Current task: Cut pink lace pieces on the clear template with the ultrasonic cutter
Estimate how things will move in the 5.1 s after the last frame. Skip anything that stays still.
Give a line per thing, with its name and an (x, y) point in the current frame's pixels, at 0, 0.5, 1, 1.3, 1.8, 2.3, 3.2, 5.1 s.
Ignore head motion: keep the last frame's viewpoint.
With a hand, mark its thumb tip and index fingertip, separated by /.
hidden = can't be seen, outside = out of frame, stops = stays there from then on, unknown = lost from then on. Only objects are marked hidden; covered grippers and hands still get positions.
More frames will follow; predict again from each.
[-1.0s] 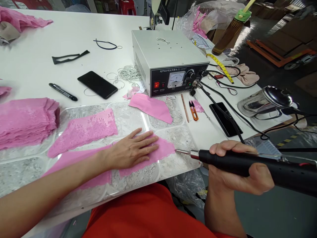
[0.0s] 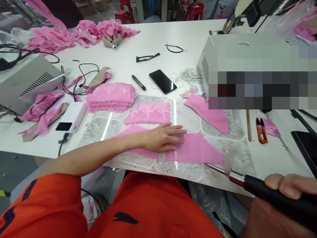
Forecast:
black handheld ultrasonic cutter with metal tip: (296, 204) (254, 189) (240, 183) (233, 182) (229, 185) (223, 185) (214, 180) (150, 149)
left hand: (177, 150)/(184, 144) (174, 151)/(181, 143) (174, 150)/(180, 142) (174, 151)/(180, 143) (173, 150)/(179, 143) (143, 162)/(153, 154) (145, 166)/(156, 156) (101, 144)/(118, 142)

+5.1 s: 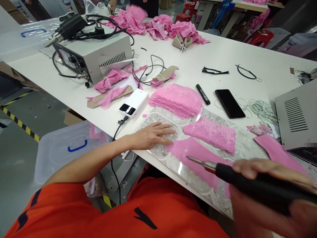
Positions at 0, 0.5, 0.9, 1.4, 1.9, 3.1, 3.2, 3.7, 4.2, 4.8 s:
black handheld ultrasonic cutter with metal tip: (275, 193) (234, 166) (229, 164) (228, 164) (231, 157) (286, 158) (285, 158) (279, 154) outside outside
left hand: (153, 138)/(172, 144) (156, 138)/(170, 145) (156, 138)/(169, 146) (157, 139)/(169, 146) (158, 140)/(167, 146) (180, 152)/(187, 148) (180, 151)/(187, 148) (180, 151)/(187, 147) (181, 149)/(188, 147) (212, 165)/(214, 163)
right hand: (294, 203)/(274, 180) (225, 160)/(215, 148) (222, 159)/(211, 146) (221, 158)/(212, 148) (220, 152)/(213, 142) (266, 146)/(258, 138) (266, 145)/(259, 138) (260, 144)/(254, 136) (305, 154)/(292, 146) outside

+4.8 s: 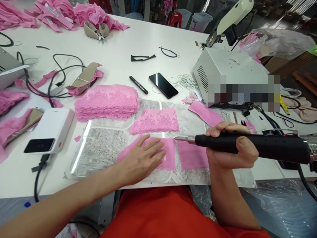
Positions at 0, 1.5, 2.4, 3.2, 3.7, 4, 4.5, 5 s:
black handheld ultrasonic cutter with metal tip: (252, 145) (251, 142) (261, 151) (266, 152) (262, 153) (263, 154) (231, 141) (225, 139)
left hand: (162, 159)/(165, 153) (175, 169)/(177, 153) (169, 183)/(177, 173) (171, 186)/(177, 175) (171, 187)/(177, 177) (168, 183)/(175, 172) (132, 160)/(140, 151) (134, 161)/(141, 152)
right hand: (237, 140)/(228, 130) (234, 137)/(226, 130) (248, 147)/(235, 140) (251, 151)/(234, 143) (246, 155)/(230, 145) (249, 155)/(232, 145) (214, 134)/(209, 130) (209, 133)/(204, 129)

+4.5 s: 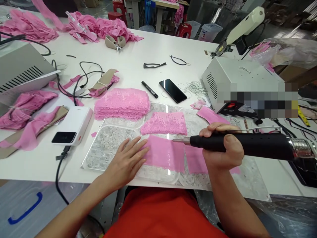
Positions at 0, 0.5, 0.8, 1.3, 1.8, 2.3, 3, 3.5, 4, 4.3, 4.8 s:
black handheld ultrasonic cutter with metal tip: (240, 143) (235, 141) (223, 138) (213, 137) (191, 139) (186, 138) (179, 145) (174, 147) (274, 146) (285, 149) (279, 147)
left hand: (141, 157)/(149, 150) (144, 159)/(150, 151) (141, 161)/(148, 153) (139, 163)/(146, 155) (129, 173)/(138, 164) (130, 173)/(138, 164) (124, 177)/(131, 167) (124, 178)/(132, 167) (154, 168)/(161, 164) (194, 166)/(195, 160) (192, 166)/(192, 153)
right hand: (223, 136)/(219, 132) (218, 135)/(213, 131) (208, 132)/(204, 128) (198, 131)/(195, 129) (176, 133)/(173, 129) (174, 132)/(171, 131) (168, 139)/(164, 135) (162, 143)/(158, 137) (258, 138)/(245, 132) (267, 142)/(256, 136) (261, 141)/(253, 133)

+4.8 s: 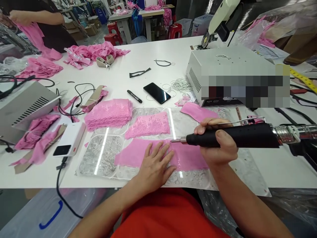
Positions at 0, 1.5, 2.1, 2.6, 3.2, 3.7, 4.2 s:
black handheld ultrasonic cutter with metal tip: (233, 137) (239, 140) (227, 142) (234, 141) (228, 143) (270, 142) (252, 140)
left hand: (174, 166)/(174, 152) (171, 176)/(175, 166) (172, 180)/(176, 169) (171, 185)/(176, 174) (172, 183)/(176, 173) (172, 155)/(177, 150) (174, 156)/(176, 149)
right hand: (217, 132)/(211, 126) (226, 137)/(216, 133) (212, 139)/(205, 134) (223, 142)/(211, 137) (213, 144)/(205, 140) (253, 134)/(244, 128) (236, 134)/(229, 128)

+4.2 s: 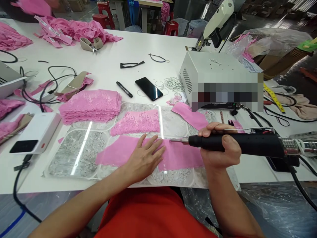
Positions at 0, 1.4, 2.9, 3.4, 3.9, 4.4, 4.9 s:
black handheld ultrasonic cutter with metal tip: (237, 143) (277, 151) (261, 150) (254, 147) outside (305, 172) (290, 163)
left hand: (162, 156)/(165, 149) (185, 158)/(187, 148) (174, 162)/(175, 150) (171, 162)/(172, 149) (185, 178)/(191, 166) (188, 179)/(193, 166) (188, 181)/(193, 166)
right hand: (223, 137)/(217, 131) (263, 142)/(255, 136) (247, 142)/(239, 136) (238, 141)/(234, 136) (313, 172)/(295, 161) (285, 164)/(275, 154) (277, 158)/(267, 149)

